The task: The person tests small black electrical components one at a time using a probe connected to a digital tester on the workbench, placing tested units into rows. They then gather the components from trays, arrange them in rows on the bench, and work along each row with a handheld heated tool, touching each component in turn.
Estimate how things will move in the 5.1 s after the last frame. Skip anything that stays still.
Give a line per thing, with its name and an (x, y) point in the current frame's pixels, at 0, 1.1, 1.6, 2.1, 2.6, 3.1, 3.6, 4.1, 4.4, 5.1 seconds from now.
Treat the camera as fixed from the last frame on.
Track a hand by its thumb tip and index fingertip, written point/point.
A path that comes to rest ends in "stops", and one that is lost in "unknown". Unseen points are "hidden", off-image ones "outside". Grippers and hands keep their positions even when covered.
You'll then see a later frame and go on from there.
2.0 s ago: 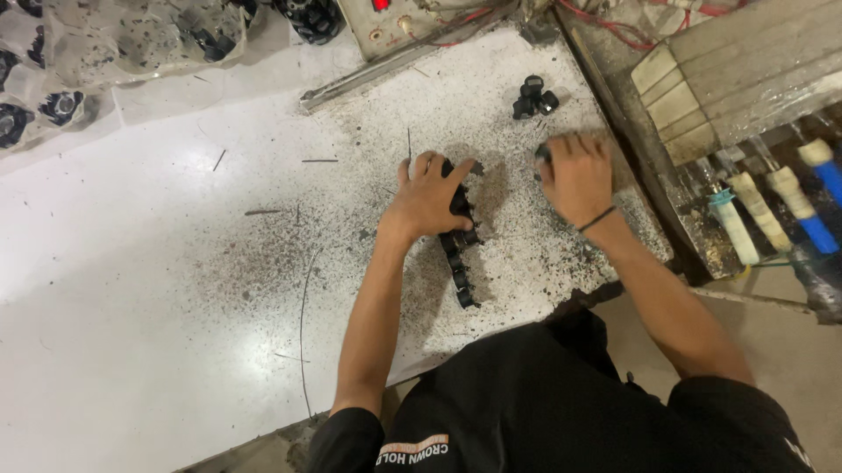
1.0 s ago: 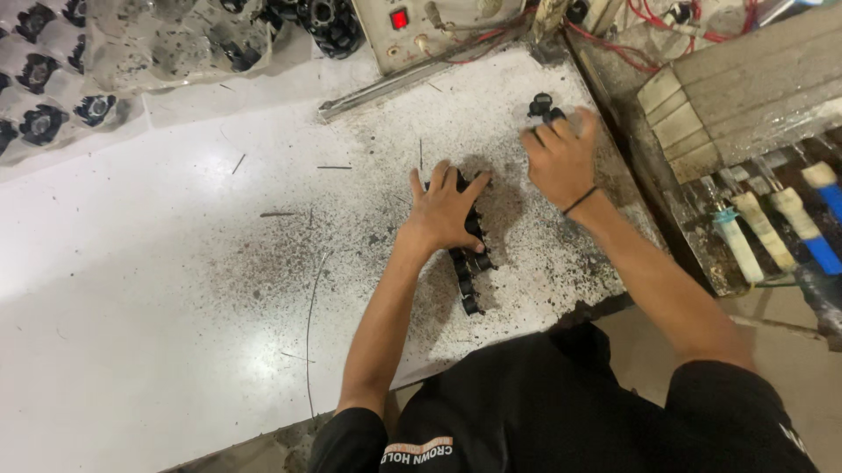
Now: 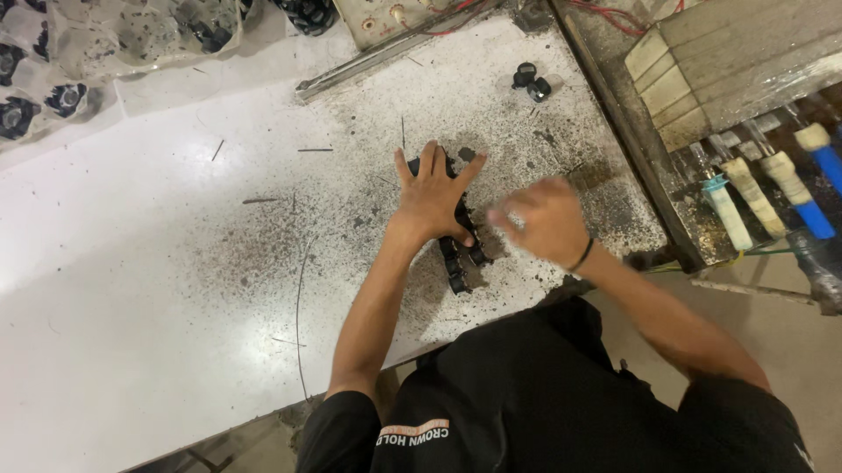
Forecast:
small black coil: (539, 89) (521, 245) (486, 273) stops
small black coil: (525, 75) (525, 75) (525, 75) (504, 99) (407, 142) (412, 151) stops
long thin solder wire: (297, 313) (297, 313) (297, 313) (297, 313) (297, 313) (289, 348) (406, 341) (583, 330) (598, 334) (626, 303)
blue-handled soldering iron: hidden hidden hidden hidden hidden hidden outside outside outside (730, 268)
left hand: (469, 250)/(483, 153) (476, 265)/(476, 259) (475, 267)/(478, 259) (485, 284)/(484, 272) (319, 233)/(303, 226) (310, 242)/(308, 241) (401, 262)/(410, 266) (537, 322)/(545, 322) (551, 332)/(563, 330) (596, 308)/(606, 304)
right hand: (496, 205)/(506, 206) (526, 249)/(527, 247) (505, 155)/(518, 153) (510, 107)/(497, 93) (422, 146)/(413, 134) (445, 156)/(437, 147) (704, 209)/(708, 201) (788, 180)/(800, 170) (836, 153)/outside (707, 273)/(741, 265)

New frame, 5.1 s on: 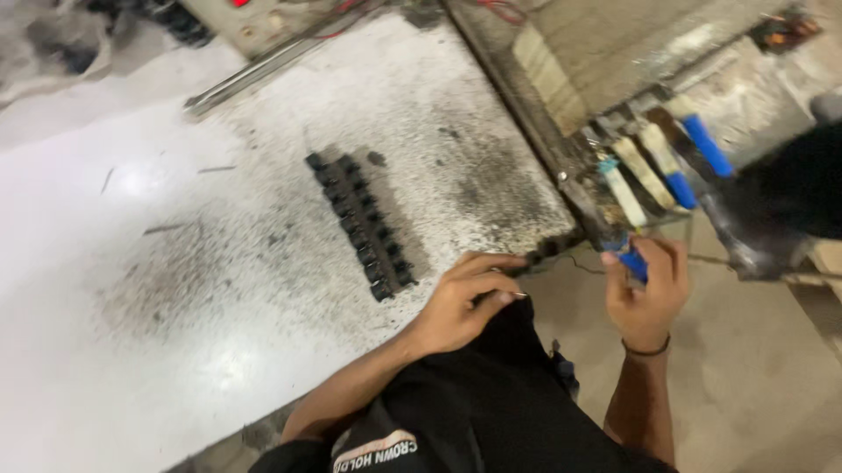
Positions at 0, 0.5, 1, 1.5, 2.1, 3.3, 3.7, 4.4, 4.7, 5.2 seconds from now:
long thin solder wire: (518, 294) (405, 253) (372, 350) (324, 361) (334, 360) (336, 353) hidden hidden hidden hidden
blue-handled soldering iron: (618, 246) (419, 219) (471, 253) (515, 318) (506, 313) (487, 289) (494, 271) (479, 265) (463, 267) (489, 243)
left hand: (506, 298)/(514, 294) (447, 247)/(453, 240) (490, 279)/(496, 266) (403, 303)/(407, 279) (412, 305)/(414, 290) (411, 288)/(412, 272) (393, 295)/(392, 277) (402, 273)/(403, 255) (398, 273)/(399, 251) (384, 248)/(388, 230)
right hand: (607, 250)/(633, 239) (456, 301)/(456, 295) (520, 274)/(493, 224) (513, 321)/(517, 300) (504, 314)/(509, 295) (484, 291)/(488, 269) (487, 270)/(491, 254) (478, 264)/(481, 243) (463, 269)/(464, 246) (492, 241)/(493, 224)

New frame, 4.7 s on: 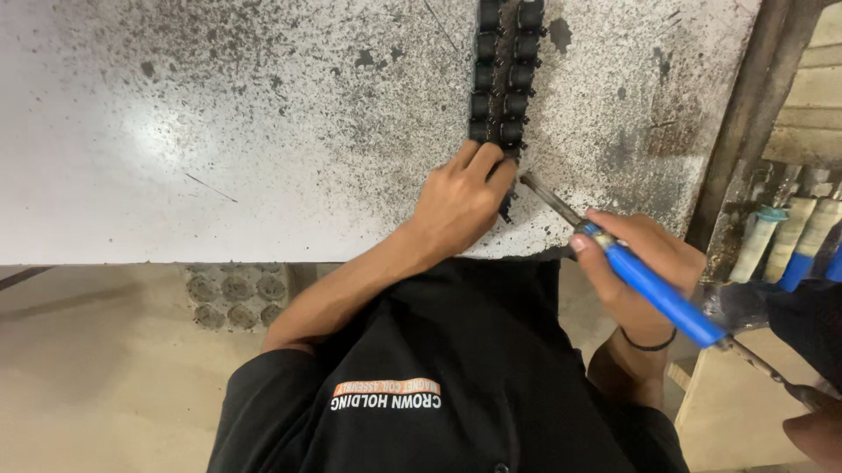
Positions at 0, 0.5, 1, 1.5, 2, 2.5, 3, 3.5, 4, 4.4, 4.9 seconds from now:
blue-handled soldering iron: (616, 255) (634, 233) (602, 232) (647, 209) (612, 201) (651, 179) (641, 170) (659, 156) (654, 139) (660, 121) (673, 98)
left hand: (491, 188)/(513, 168) (493, 150)/(514, 134) (503, 162)/(517, 144) (495, 122)/(518, 103) (505, 132)/(518, 122) (506, 62)/(535, 40) (509, 101)/(522, 91) (512, 65)/(534, 45) (506, 65)/(520, 56) (515, 72)/(525, 55) outside
right hand: (582, 238)/(600, 214) (618, 221)/(627, 201) (576, 221)/(595, 196) (631, 195)/(639, 178) (584, 185)/(603, 167) (635, 165)/(638, 146) (607, 150)/(622, 131) (642, 136)/(648, 117) (629, 118)/(639, 94) (624, 106)/(636, 84) (647, 78)/(654, 56)

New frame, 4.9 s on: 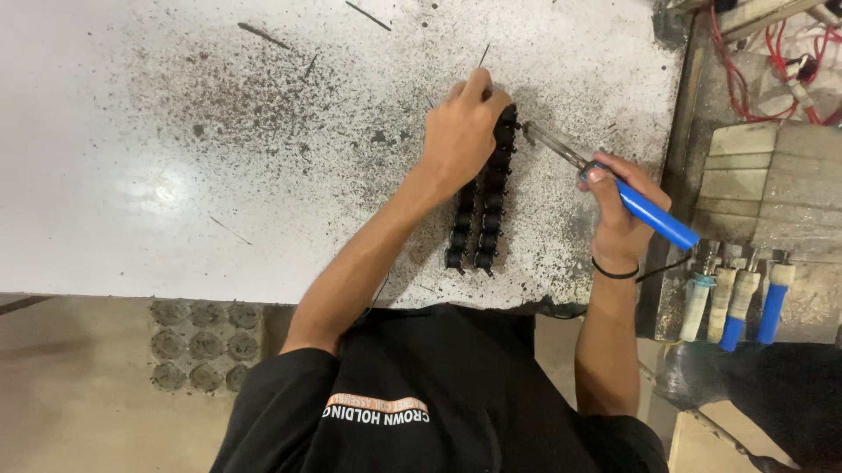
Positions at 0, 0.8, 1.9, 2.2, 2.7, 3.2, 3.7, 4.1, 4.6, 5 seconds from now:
long thin solder wire: (383, 285) hidden hidden hidden (373, 273) hidden hidden hidden (480, 142) (478, 148)
blue-handled soldering iron: (616, 188) (608, 177) (589, 151) (585, 146) (594, 166) (580, 176) (573, 174) (572, 167) (577, 207) (563, 200)
left hand: (487, 109)/(506, 97) (500, 133)/(505, 129) (465, 107)/(476, 102) (473, 108)/(478, 104) (464, 102)/(467, 98) (466, 123)/(471, 119) (467, 129)/(473, 125) (478, 121)/(478, 117) (466, 144)/(470, 140) (469, 152)/(476, 146)
right hand: (596, 172)/(599, 157) (583, 165)/(588, 147) (564, 136)/(568, 123) (557, 133)/(563, 118) (574, 146)/(577, 134) (559, 162)/(566, 147) (549, 159)/(558, 144) (546, 156)/(556, 139) (557, 194)/(563, 178) (536, 185)/(547, 167)

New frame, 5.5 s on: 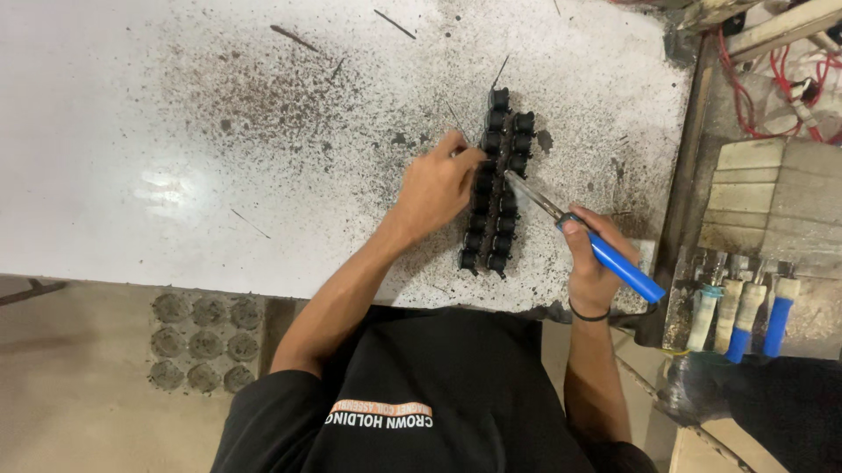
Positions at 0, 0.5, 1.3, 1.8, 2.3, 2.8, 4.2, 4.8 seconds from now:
long thin solder wire: (491, 162) (490, 174) (489, 193) (492, 195) (482, 207) (489, 214) hidden (346, 300)
blue-handled soldering iron: (588, 238) (574, 232) (575, 266) (559, 257) (570, 290) (546, 286) (562, 323) (547, 334)
left hand: (472, 164)/(479, 158) (481, 176)/(486, 171) (477, 193)/(481, 187) (481, 195)/(483, 189) (472, 207)/(478, 200) (480, 216)/(486, 207) (453, 240)/(456, 233) (462, 258)/(465, 251)
right hand: (569, 221)/(576, 206) (548, 216)/(561, 200) (556, 251)/(567, 237) (534, 247)/(550, 230) (549, 276)/(562, 260) (523, 272)/(540, 255) (541, 305)/(552, 289) (525, 318)/(537, 303)

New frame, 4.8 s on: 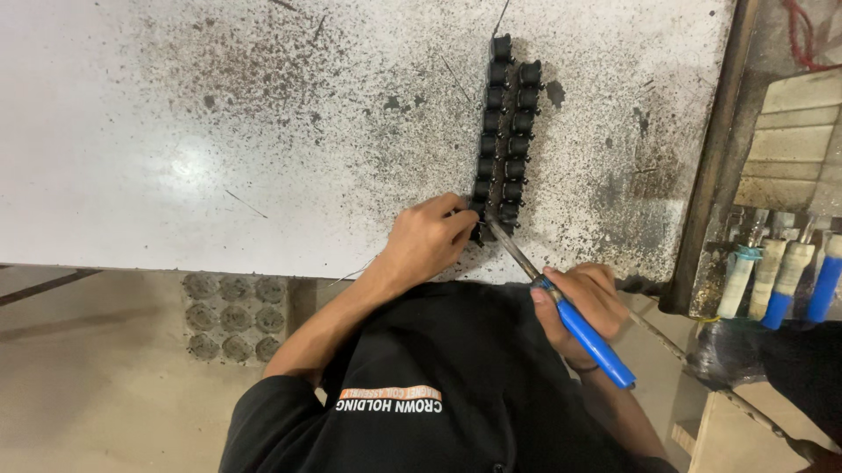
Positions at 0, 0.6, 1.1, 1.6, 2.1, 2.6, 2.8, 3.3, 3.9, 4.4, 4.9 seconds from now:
long thin solder wire: (350, 275) (349, 275) (348, 275) (345, 280) (346, 279) (348, 277) (349, 281) (359, 274) (531, 309) (529, 302) (543, 306)
blue-handled soldering iron: (559, 304) (558, 305) (548, 304) (562, 326) (557, 323) (542, 323) (544, 321) (658, 309) outside outside outside
white soldering iron with teal collar: (738, 277) (738, 277) (738, 277) (738, 277) (738, 277) (738, 277) (738, 277) (738, 277) (738, 277) (738, 277) (723, 300)
left hand: (468, 226)/(472, 218) (467, 226)/(471, 219) (474, 226)/(475, 217) (454, 247)/(464, 237) (462, 249)/(468, 239) (468, 251)/(472, 240) (468, 247)/(471, 238) (329, 234)/(354, 227) (540, 306)/(539, 307) (537, 298)/(537, 297) (543, 308)/(549, 305)
right hand: (535, 287)/(548, 271) (533, 288)/(546, 275) (523, 287)/(539, 273) (540, 312)/(551, 298) (533, 308)/(546, 295) (516, 307)/(533, 292) (518, 306)/(536, 291) (623, 286)/(640, 271) outside/(841, 332) (763, 263)/(784, 262) (707, 296)/(733, 298)

